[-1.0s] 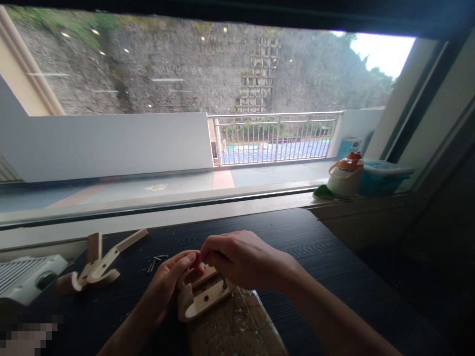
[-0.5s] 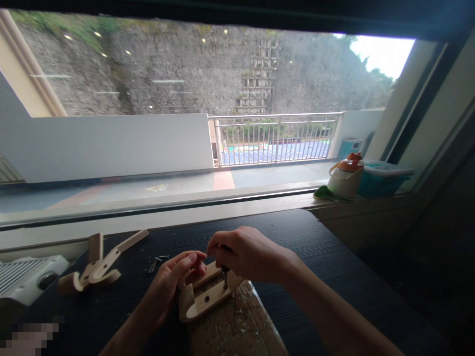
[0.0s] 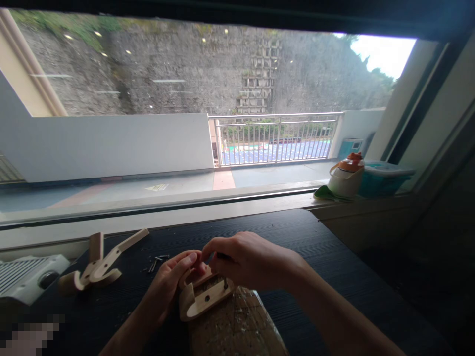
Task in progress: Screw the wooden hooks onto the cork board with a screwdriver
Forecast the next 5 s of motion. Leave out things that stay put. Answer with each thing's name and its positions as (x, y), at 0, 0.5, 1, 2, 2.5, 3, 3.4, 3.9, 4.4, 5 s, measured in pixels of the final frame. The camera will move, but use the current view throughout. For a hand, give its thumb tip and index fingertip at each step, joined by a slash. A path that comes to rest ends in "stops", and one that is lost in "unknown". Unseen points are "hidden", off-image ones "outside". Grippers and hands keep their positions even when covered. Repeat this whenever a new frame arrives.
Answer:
right hand: (215, 262)/(202, 263) (212, 273)/(198, 280) (210, 260)/(201, 264) (208, 260)/(202, 258) (207, 262)/(199, 255) (202, 265)/(192, 269) (205, 254)/(203, 249) (206, 253)/(199, 249) (210, 263)/(193, 264) (212, 261)/(203, 270)

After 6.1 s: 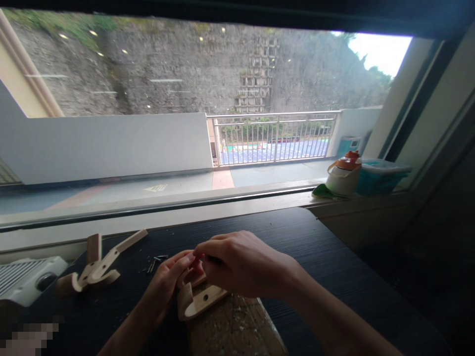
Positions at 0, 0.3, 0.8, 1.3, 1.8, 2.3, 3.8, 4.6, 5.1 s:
small black screwdriver: (220, 264) (221, 260) (220, 264) (221, 260) (223, 263) (222, 263) (213, 274) (214, 283) (220, 269)
left hand: (197, 256)/(201, 261) (197, 255)/(203, 258) (196, 253)/(202, 263) (196, 254)/(202, 258) (196, 254)/(203, 258) (197, 253)/(203, 260) (192, 253)/(202, 257) (187, 250)/(195, 251) unknown
right hand: (208, 262)/(203, 269) (210, 253)/(208, 261) (207, 265)/(194, 269) (213, 260)/(204, 265) (213, 252)/(202, 259) (213, 252)/(204, 260) (217, 270)/(220, 268) (217, 278)/(217, 278) (222, 260)/(222, 260)

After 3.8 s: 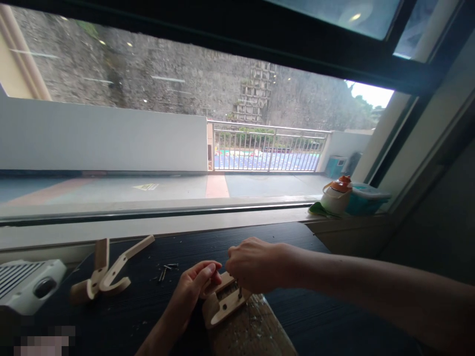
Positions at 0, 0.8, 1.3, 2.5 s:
small black screwdriver: (239, 285) (241, 294) (250, 281) hidden
right hand: (243, 281)/(244, 280) (244, 289)/(242, 289) (252, 273)/(249, 273) (243, 286)/(242, 289)

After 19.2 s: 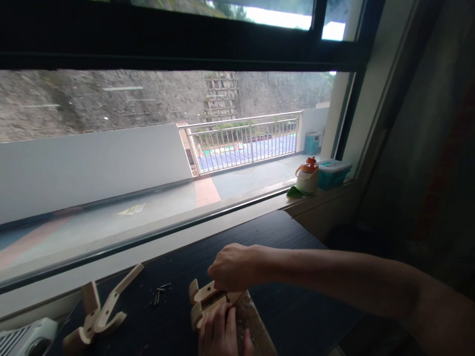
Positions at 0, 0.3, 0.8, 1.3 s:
right hand: (218, 287)/(222, 285) (212, 294)/(218, 284) (216, 282)/(223, 279) (228, 287)/(224, 291)

